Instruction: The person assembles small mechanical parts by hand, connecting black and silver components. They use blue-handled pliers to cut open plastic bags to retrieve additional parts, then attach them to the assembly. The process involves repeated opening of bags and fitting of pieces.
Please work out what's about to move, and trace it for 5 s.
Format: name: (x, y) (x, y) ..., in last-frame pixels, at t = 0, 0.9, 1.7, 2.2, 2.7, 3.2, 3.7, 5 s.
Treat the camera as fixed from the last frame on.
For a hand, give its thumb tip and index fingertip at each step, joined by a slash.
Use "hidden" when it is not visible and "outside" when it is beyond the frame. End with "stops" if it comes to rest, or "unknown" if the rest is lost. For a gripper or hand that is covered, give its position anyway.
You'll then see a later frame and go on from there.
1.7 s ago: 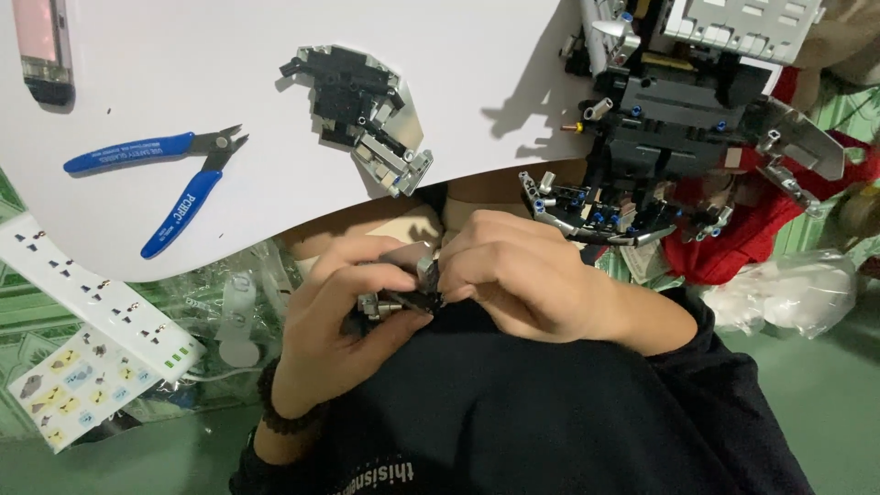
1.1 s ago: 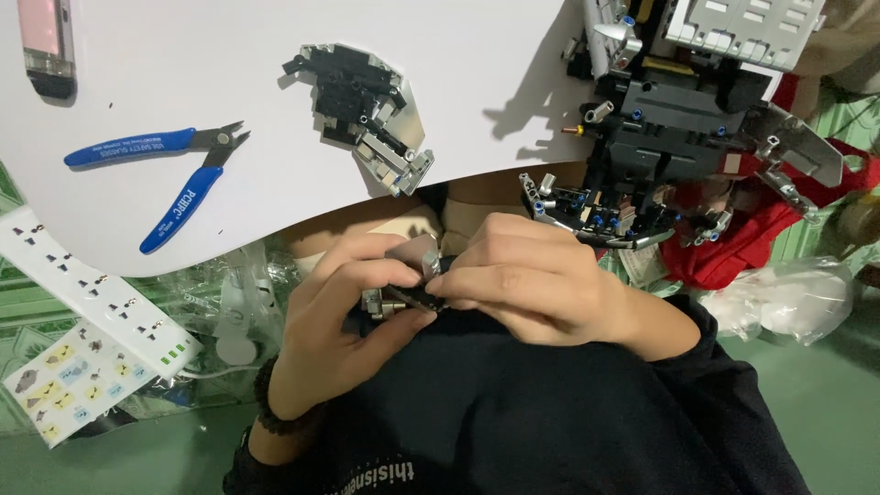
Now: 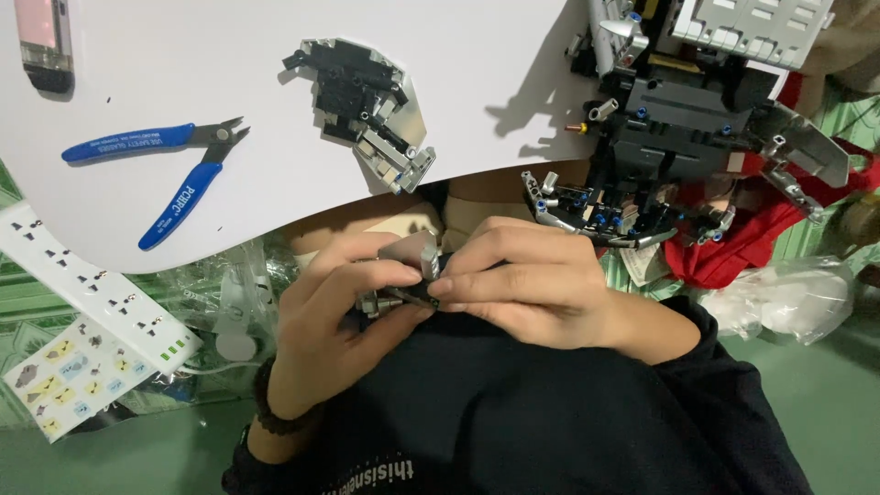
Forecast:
left hand: (429, 310)/(412, 274) (435, 314)/(421, 279) (435, 320)/(424, 285) (433, 320)/(422, 285) (430, 321)/(421, 287) (427, 320)/(424, 289) (428, 307)/(416, 278) (424, 304)/(402, 271)
right hand: (457, 304)/(441, 295) (457, 310)/(460, 290) (478, 300)/(464, 293) (486, 309)/(476, 304) (501, 317)/(487, 312) (497, 315)/(485, 316) (470, 308)/(487, 315) (469, 316)/(475, 303)

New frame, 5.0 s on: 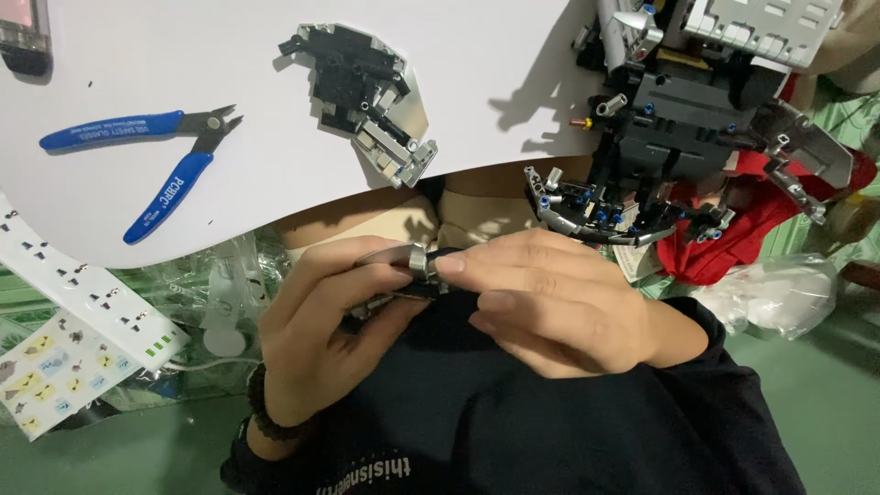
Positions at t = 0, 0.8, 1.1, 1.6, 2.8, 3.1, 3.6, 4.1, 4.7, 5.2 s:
small silver panel assembly: (404, 274) (281, 218) (280, 192) (299, 219) (316, 237) (319, 238) (319, 240) stops
black and silver brick assembly: (364, 96) (355, 85) (355, 87) (379, 167) (402, 190) (398, 200) (406, 198) (405, 201) (400, 208) (393, 214)
left hand: (425, 304)/(404, 270) (324, 229)/(280, 206) (321, 218)/(289, 189) (346, 242)/(305, 206) (366, 261)/(330, 224) (366, 261)/(328, 223) (372, 262)/(334, 221) (371, 266)/(333, 228) (373, 267)/(333, 225) (371, 271)/(330, 232)
right hand: (473, 318)/(480, 306) (367, 127)/(355, 18) (385, 129)/(362, 32) (389, 218)/(400, 167) (413, 239)/(422, 200) (416, 236)/(425, 207) (417, 224)/(429, 207) (420, 233)/(431, 211) (411, 238)/(418, 217) (412, 236)/(416, 232)

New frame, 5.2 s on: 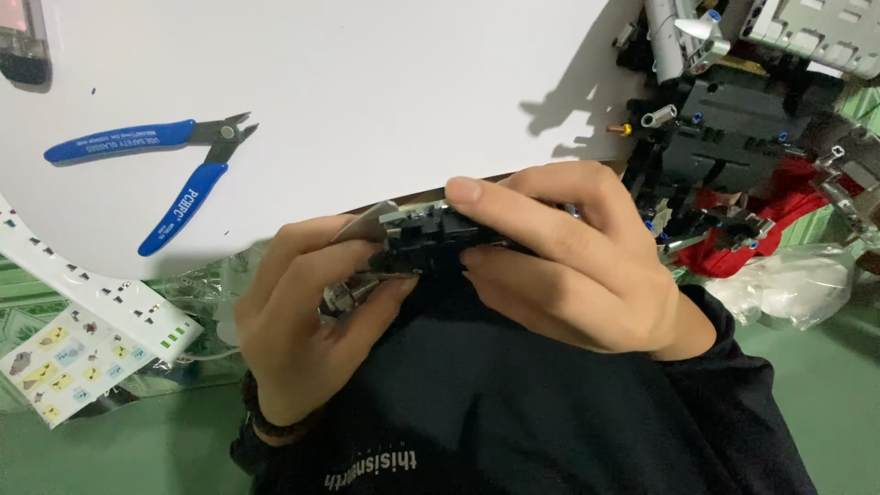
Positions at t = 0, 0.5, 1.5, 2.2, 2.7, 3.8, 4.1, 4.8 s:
small silver panel assembly: (362, 258) (360, 255) (376, 227) (375, 224) (372, 228) (368, 233) (368, 237) (373, 231)
black and silver brick assembly: (448, 237) (450, 236) (494, 237) (500, 232) (501, 238) (497, 245) stops
left hand: (412, 283)/(375, 247) (409, 281)/(370, 236) (438, 247)/(386, 179) (435, 243)/(405, 194) (428, 252)/(399, 193) (424, 259)/(395, 199) (425, 257)/(392, 202) (430, 245)/(393, 211)
right hand: (461, 254)/(470, 254) (458, 256)/(466, 247) (496, 264)/(509, 192) (500, 266)/(521, 197) (498, 274)/(514, 206) (498, 283)/(508, 216) (496, 283)/(507, 219) (493, 278)/(507, 218)

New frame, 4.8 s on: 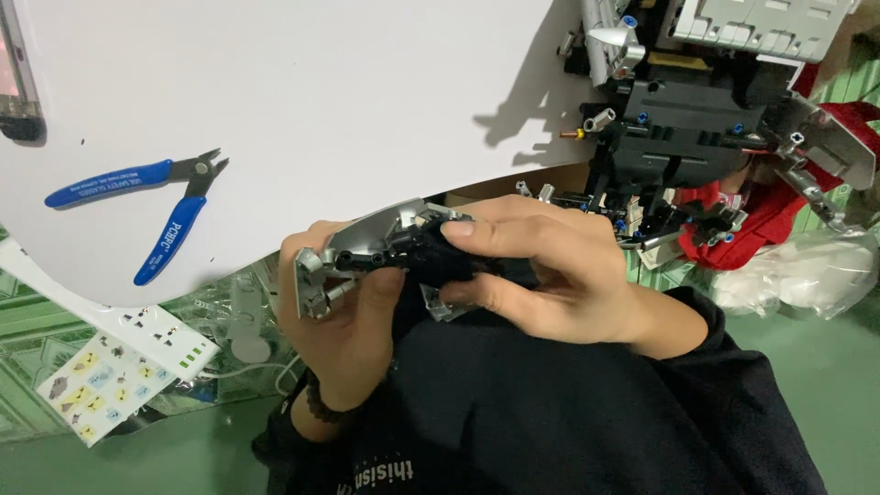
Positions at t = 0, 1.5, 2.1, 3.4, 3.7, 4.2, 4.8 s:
small silver panel assembly: (348, 254) (315, 222) (312, 215) (308, 222) stops
black and silver brick assembly: (459, 258) (444, 198) (393, 168) (386, 172) stops
blue-handled cutting pliers: (169, 188) (169, 188) (169, 188) (169, 188) (169, 188) (169, 188) (289, 371)
clear plastic bag labeled G: hidden hidden hidden (274, 297) (293, 303) (337, 335) (372, 357)
left hand: (393, 265)/(357, 237) (328, 231)/(284, 197) (312, 231)/(282, 207) (300, 296)/(244, 276) (324, 321)/(291, 266) (220, 236)/(148, 167) (343, 371)/(313, 326)
right hand: (456, 291)/(454, 236) (441, 218)/(450, 152) (388, 161)/(378, 109) (418, 338)/(396, 326) (383, 300)/(367, 279) (366, 322)/(374, 327) (370, 373)/(394, 374)

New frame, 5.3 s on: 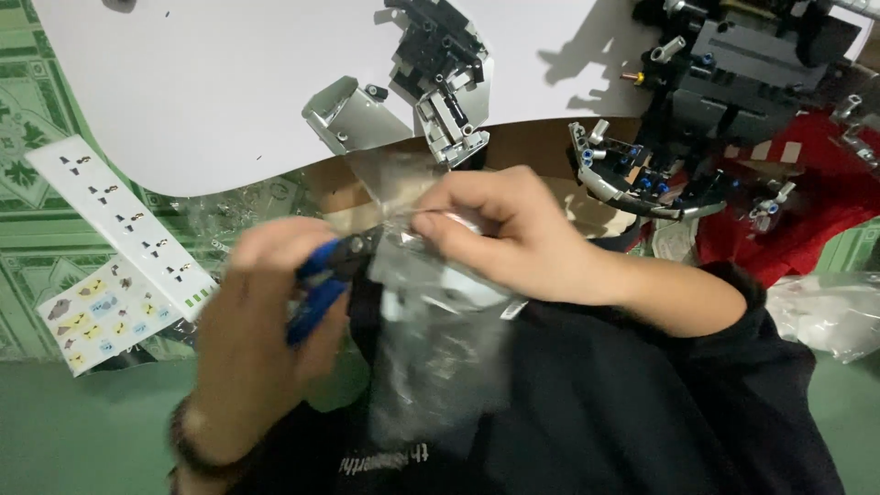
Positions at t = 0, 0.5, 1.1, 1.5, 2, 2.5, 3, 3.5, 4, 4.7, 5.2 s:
blue-handled cutting pliers: (323, 276) (354, 262) (368, 252) (374, 257) (373, 255) (368, 260) (370, 285) (401, 253) (399, 255) (403, 250) (402, 249)
clear plastic bag labeled G: (437, 302) (506, 314) (522, 311) (522, 309) (522, 307) (514, 311) (504, 328) (526, 323) (537, 321) (526, 316) (527, 316)
left hand: (345, 290)/(329, 230) (328, 288)/(336, 190) (316, 272)/(354, 174) (325, 264)/(360, 178) (313, 267)/(359, 185) (317, 251)/(317, 243) (371, 308)/(338, 291) (380, 250)/(378, 174) (351, 233)/(348, 219) (344, 220)/(334, 214) (361, 222)/(343, 204)
right hand: (425, 228)/(417, 238) (453, 267)/(435, 264) (470, 262)/(453, 260) (473, 262)/(449, 258) (472, 262)/(450, 257) (454, 266)/(446, 266) (473, 274)/(463, 269) (488, 273)/(474, 266) (492, 265)/(480, 266) (485, 252)/(480, 249) (487, 257)/(485, 256)

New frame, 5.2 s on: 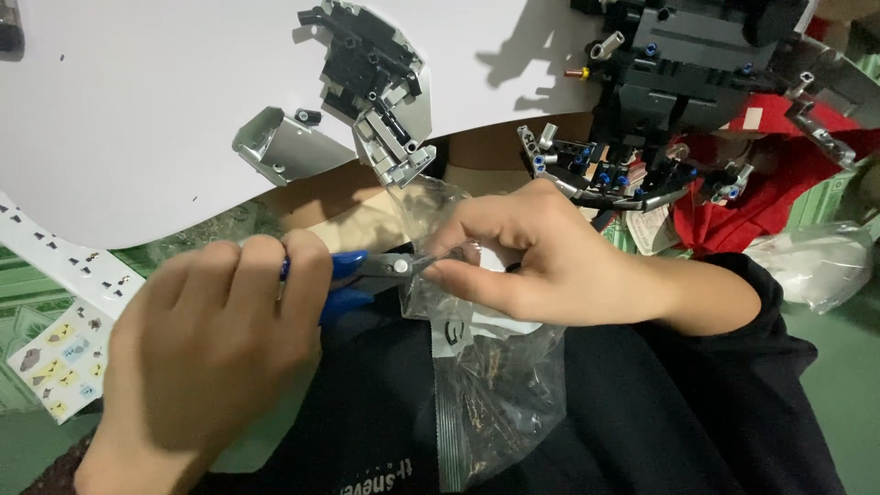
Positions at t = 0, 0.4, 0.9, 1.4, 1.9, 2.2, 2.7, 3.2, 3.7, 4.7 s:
blue-handled cutting pliers: (348, 279) (359, 323) (356, 293) (351, 295) (352, 291) (357, 290) (358, 289) (313, 287) (320, 290) (344, 286)
clear plastic bag labeled G: (484, 336) (443, 337) (423, 338) (423, 337) (424, 336) (424, 336) (422, 336) (459, 340) (466, 340) (477, 337)
left hand: (309, 248)/(285, 234) (361, 340)/(318, 279) (362, 308)/(312, 240) (334, 305)/(290, 221) (327, 310)/(294, 222) (326, 308)/(297, 220) (338, 317)/(316, 223) (257, 305)/(288, 198) (262, 302)/(289, 201) (289, 236)/(262, 259)
right hand: (438, 277)/(436, 276) (435, 246)/(426, 238) (431, 255)/(434, 254) (433, 255)/(424, 242) (434, 257)/(430, 228) (435, 256)/(435, 229) (437, 255)/(437, 233) (429, 296)/(410, 286) (435, 295)/(412, 282) (436, 296)/(419, 286)

